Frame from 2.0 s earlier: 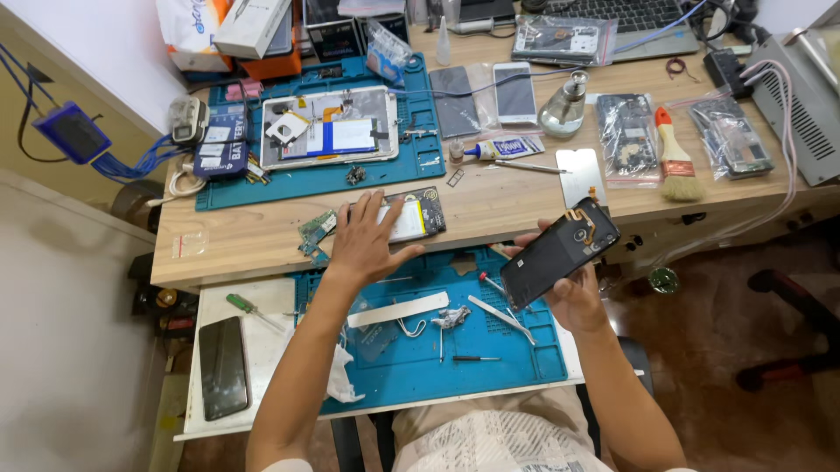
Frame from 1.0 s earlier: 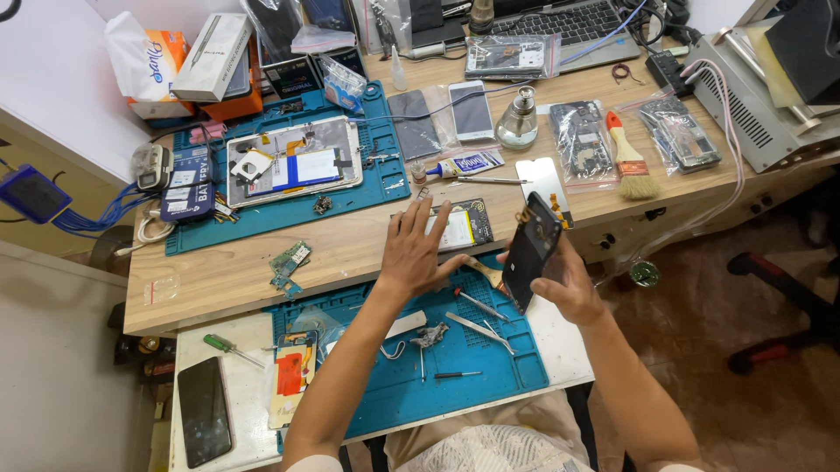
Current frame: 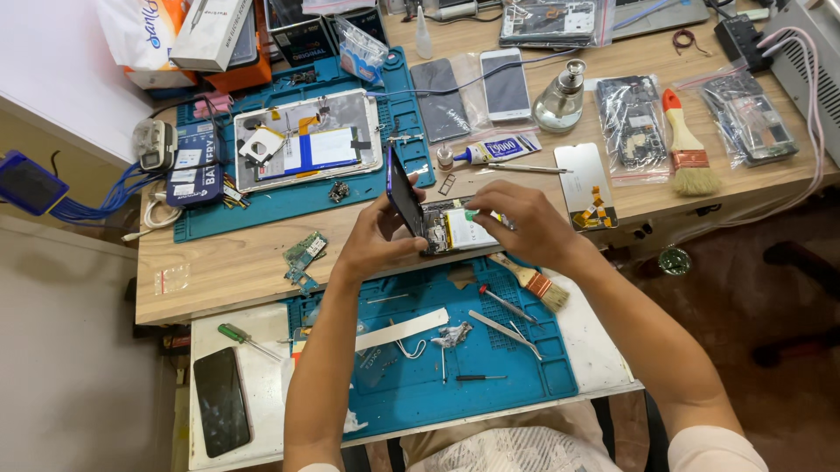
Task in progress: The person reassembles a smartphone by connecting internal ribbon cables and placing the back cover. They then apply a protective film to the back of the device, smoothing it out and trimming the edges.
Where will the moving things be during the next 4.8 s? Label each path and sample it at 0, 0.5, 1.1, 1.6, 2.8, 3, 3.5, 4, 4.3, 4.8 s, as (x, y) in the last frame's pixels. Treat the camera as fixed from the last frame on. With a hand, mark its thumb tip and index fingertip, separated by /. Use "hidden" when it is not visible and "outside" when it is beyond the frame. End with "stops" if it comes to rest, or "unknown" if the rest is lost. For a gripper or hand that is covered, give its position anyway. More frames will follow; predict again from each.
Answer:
black phone back cover: (403, 194) (422, 203) (424, 200) (412, 199) (427, 204) (430, 203) (430, 203) (426, 202) stops
right hand: (474, 216)/(465, 210) (454, 233)/(452, 229) (456, 229)/(451, 226) (454, 223)/(439, 215) (463, 218)/(443, 223) (460, 220)/(442, 219) (446, 225)/(443, 222) (452, 218)/(440, 221) (452, 220)/(439, 223) (448, 224)/(439, 226)

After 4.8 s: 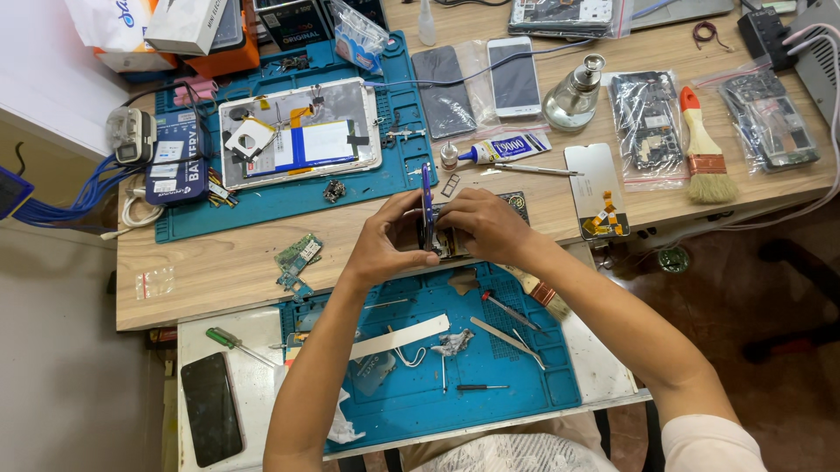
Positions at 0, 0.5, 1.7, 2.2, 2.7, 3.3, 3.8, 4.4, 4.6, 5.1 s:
black phone back cover: (427, 206) (429, 207) (424, 206) (424, 206) (426, 207) (421, 206) (392, 215) (376, 228) (374, 235) (378, 240)
left hand: (442, 265)/(428, 190) (439, 266)/(425, 189) (435, 261)/(421, 186) (434, 263)/(421, 188) (436, 261)/(422, 185) (437, 265)/(422, 189) (432, 260)/(409, 184) (417, 268)/(388, 194) (363, 265)/(314, 184) (361, 274)/(357, 216)
right hand: (452, 227)/(442, 229) (450, 227)/(443, 232) (468, 225)/(448, 231) (461, 225)/(446, 231) (448, 228)/(444, 232) (456, 229)/(443, 230) (486, 230)/(466, 219) (419, 252)/(425, 248) (420, 250)/(428, 250) (416, 259)/(427, 248)

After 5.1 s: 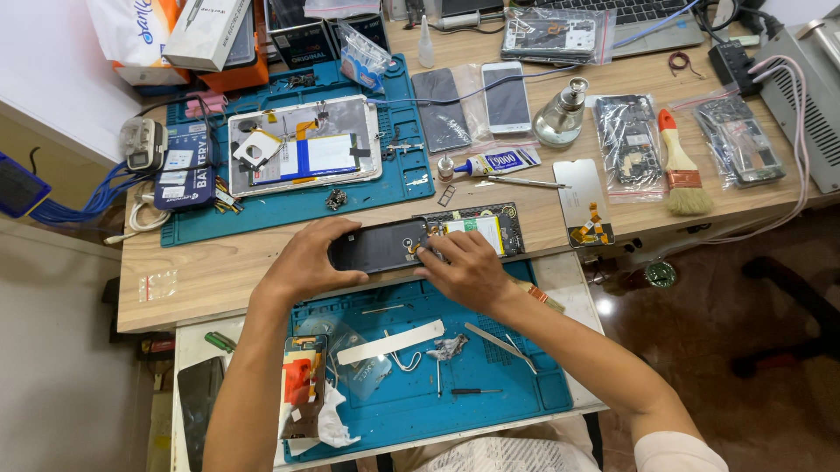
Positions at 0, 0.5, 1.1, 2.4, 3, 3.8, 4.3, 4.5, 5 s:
left hand: (362, 279)/(359, 224) (360, 277)/(358, 230) (374, 270)/(366, 224) (444, 230)/(448, 235) (444, 225)/(449, 234) (434, 221)/(436, 238) (414, 221)/(421, 219) (415, 245)/(412, 224) (414, 249)/(413, 227)
right hand: (415, 265)/(424, 255) (491, 181)/(492, 189) (485, 188)/(489, 185) (456, 239)/(452, 219) (454, 233)/(456, 210) (443, 239)/(439, 216) (452, 239)/(448, 220) stops

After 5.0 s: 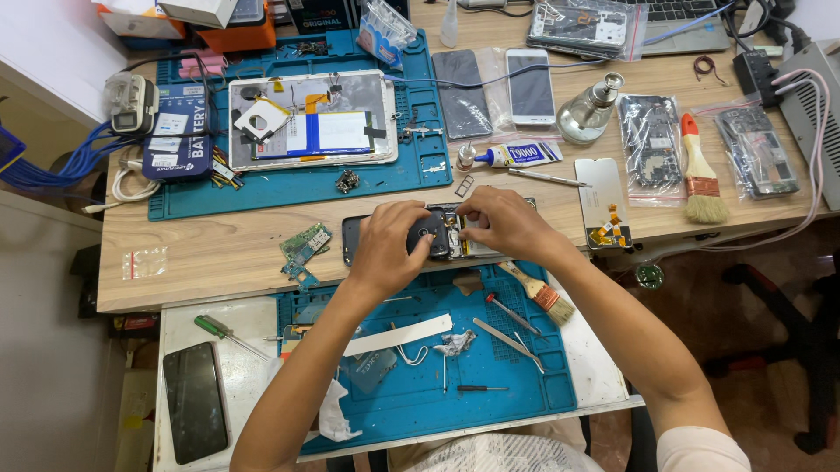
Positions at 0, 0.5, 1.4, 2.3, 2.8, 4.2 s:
red-capped precision screwdriver: (513, 315) (513, 315) (513, 315) (513, 315) (513, 315) (557, 281)
left hand: (428, 239)/(428, 216) (428, 238)/(429, 217) (427, 239)/(427, 217) (427, 240)/(427, 219) (434, 242)/(453, 229) (504, 320)/(507, 300)
right hand: (464, 232)/(459, 214) (465, 233)/(459, 215) (463, 234)/(458, 216) (464, 229)/(460, 217) (462, 226)/(460, 217) (561, 265)/(566, 254)

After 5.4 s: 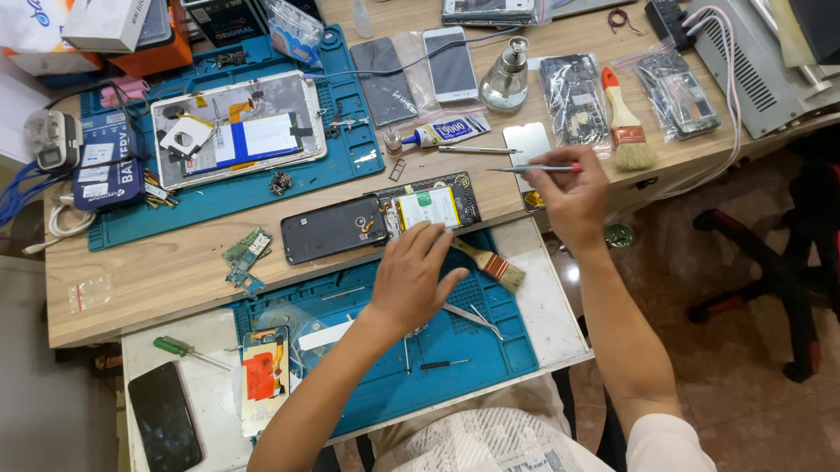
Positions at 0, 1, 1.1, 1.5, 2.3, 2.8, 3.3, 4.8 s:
red-capped precision screwdriver: (538, 168) (462, 157) (466, 155) (480, 160) (478, 166) (467, 172) (463, 177) (409, 189)
left hand: (462, 268)/(449, 234) (446, 222)/(443, 205) (412, 186)/(415, 179) (417, 162)/(431, 164) (418, 167)/(423, 165) (409, 182)/(413, 178) (406, 190)/(407, 191) (369, 231)/(385, 219)
right hand: (532, 170)/(550, 156) (457, 160)/(466, 149) (462, 156)/(473, 145) (471, 166)/(486, 148) (471, 169)/(484, 153) (459, 177)/(472, 158) (454, 180)/(467, 154) (407, 199)/(396, 153)

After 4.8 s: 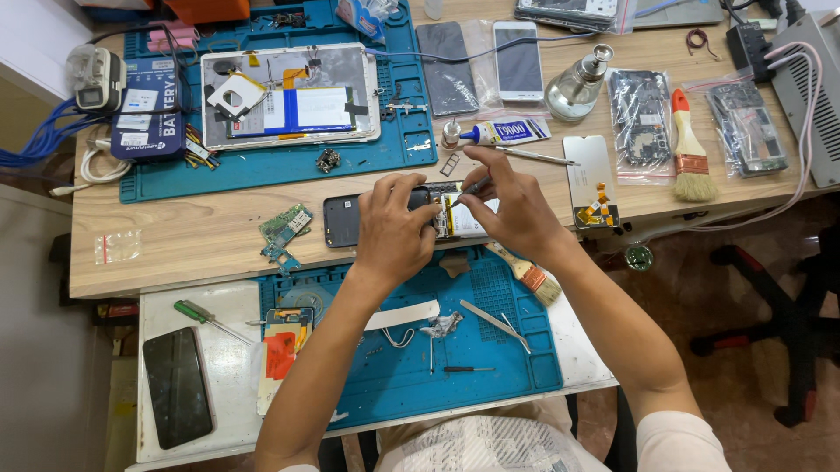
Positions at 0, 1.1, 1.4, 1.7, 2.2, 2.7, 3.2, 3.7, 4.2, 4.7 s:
red-capped precision screwdriver: (472, 189) (470, 192) (464, 195) (446, 197) (448, 193) (450, 190) (455, 193) (498, 157) (507, 182) (503, 174)
right hand: (465, 198)/(465, 149) (464, 201)/(460, 154) (460, 204)/(446, 163) (440, 202)/(458, 195) (450, 207)/(436, 186) (452, 197)/(472, 187) (453, 206)/(450, 183) (491, 167)/(488, 158) (506, 185)/(504, 177) (502, 179)/(499, 171)

